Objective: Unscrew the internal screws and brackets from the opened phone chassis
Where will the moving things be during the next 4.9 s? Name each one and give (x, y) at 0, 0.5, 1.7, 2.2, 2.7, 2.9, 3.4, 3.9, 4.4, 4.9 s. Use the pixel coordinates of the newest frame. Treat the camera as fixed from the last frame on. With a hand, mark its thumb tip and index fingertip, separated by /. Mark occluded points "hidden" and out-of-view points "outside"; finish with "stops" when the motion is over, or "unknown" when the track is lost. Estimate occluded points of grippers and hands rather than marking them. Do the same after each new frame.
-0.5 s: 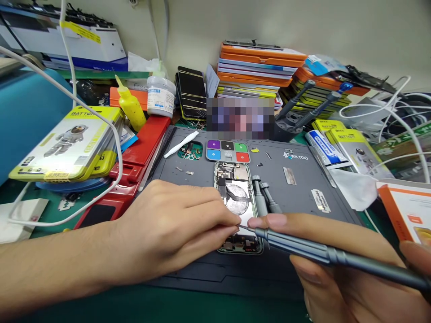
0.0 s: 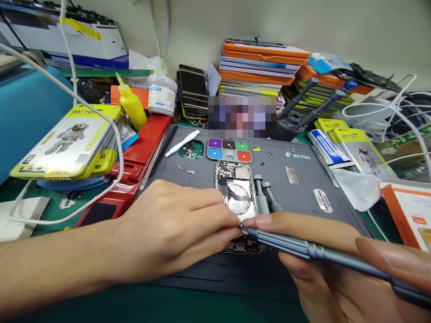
blue-gray fluted screwdriver: (323, 255) (321, 230) (272, 225) (272, 236) (275, 234) (270, 236) (266, 244) (262, 252) (262, 249) (256, 248)
left hand: (233, 228)/(239, 224) (223, 221)/(213, 234) (215, 224)/(203, 239) (217, 224)/(204, 242) (217, 225)/(207, 242) (216, 226)/(210, 242) (216, 223)/(206, 244) (222, 222)/(209, 241) (183, 179)/(178, 183) (150, 210)/(167, 201)
right hand: (289, 247)/(262, 218) (288, 227)/(267, 214) (259, 237)/(276, 193) (284, 258)/(268, 213) (290, 255)/(271, 221) (291, 257)/(263, 224) (283, 260)/(250, 242) (275, 250)/(257, 241) (271, 247)/(264, 237) (269, 241)/(260, 243)

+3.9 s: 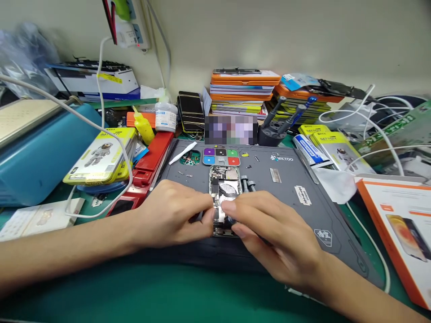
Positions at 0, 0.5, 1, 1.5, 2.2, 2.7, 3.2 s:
blue-gray fluted screwdriver: (230, 221) (231, 219) (228, 221) (229, 221) (231, 217) (231, 218) (233, 213)
black and silver phone module: hidden (165, 210) (165, 210) (173, 215) (178, 221) (178, 221) hidden
left hand: (208, 206)/(199, 222) (180, 177)/(177, 182) (158, 202)/(170, 196) (172, 217)/(176, 209) (186, 193)/(189, 191) (191, 195)/(189, 198) (206, 189)/(199, 208)
right hand: (244, 223)/(222, 208) (243, 223)/(224, 204) (244, 221)/(221, 207) (245, 226)/(219, 215) (242, 220)/(222, 203) (243, 221)/(225, 200) (239, 220)/(232, 193)

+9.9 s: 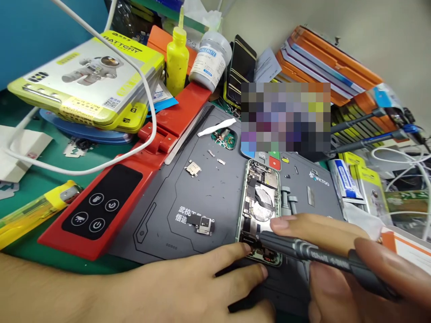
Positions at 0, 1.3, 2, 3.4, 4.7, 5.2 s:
blue-gray fluted screwdriver: hidden (308, 242) (310, 211) stops
gray precision screwdriver: (294, 206) (318, 220) (389, 242) (376, 238) (395, 254) (401, 257)
left hand: outside/(262, 318) outside outside (227, 201)/(218, 205) (272, 240)/(272, 245) (271, 233)/(278, 242)

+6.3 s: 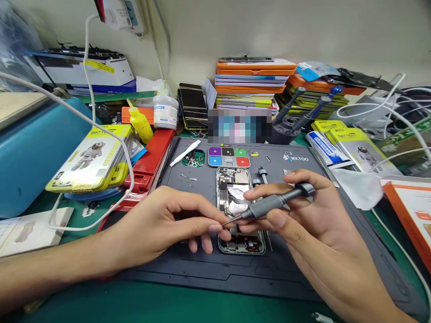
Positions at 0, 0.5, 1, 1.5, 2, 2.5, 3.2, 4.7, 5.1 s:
gray precision screwdriver: (273, 204) (280, 199) (279, 240) (265, 241) (262, 239) (242, 250) (238, 251) hidden (256, 224)
left hand: (224, 226)/(231, 229) (225, 227)/(241, 225) (214, 191)/(224, 217) (217, 198)/(222, 227) (217, 199)/(223, 229) (216, 195)/(216, 229) (217, 195)/(217, 220) (188, 158)/(192, 163) (170, 195)/(177, 191)
right hand: (271, 205)/(288, 182) (289, 196)/(293, 165) (256, 242)/(248, 219) (246, 237)/(226, 230) (240, 246)/(219, 222) (277, 282)/(245, 241) (271, 265)/(236, 246) (247, 262)/(225, 264) (255, 239)/(252, 198)

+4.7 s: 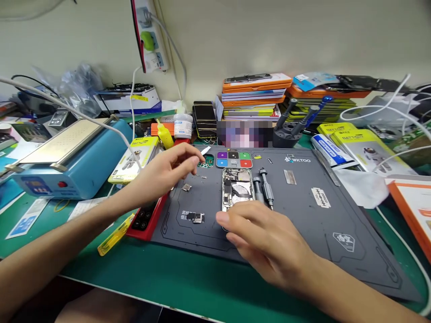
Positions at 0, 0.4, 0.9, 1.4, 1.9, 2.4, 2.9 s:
gray precision screwdriver: hidden (243, 202) (255, 190) (255, 190) (254, 189) (254, 191) (267, 189)
small silver metal cover plate: (187, 188) (187, 186) (186, 179) (215, 205) (216, 204) (229, 212) (227, 210)
left hand: (198, 159)/(201, 163) (186, 187)/(191, 186) (188, 178)/(188, 178) (213, 202)/(219, 198) (215, 208)/(211, 203) (229, 215)/(225, 209) (231, 221)/(225, 208)
right hand: (240, 233)/(217, 217) (245, 215)/(238, 183) (259, 195)/(261, 161) (260, 193)/(263, 159) (255, 195)/(260, 161) (258, 197)/(263, 162) (268, 191)/(270, 159)

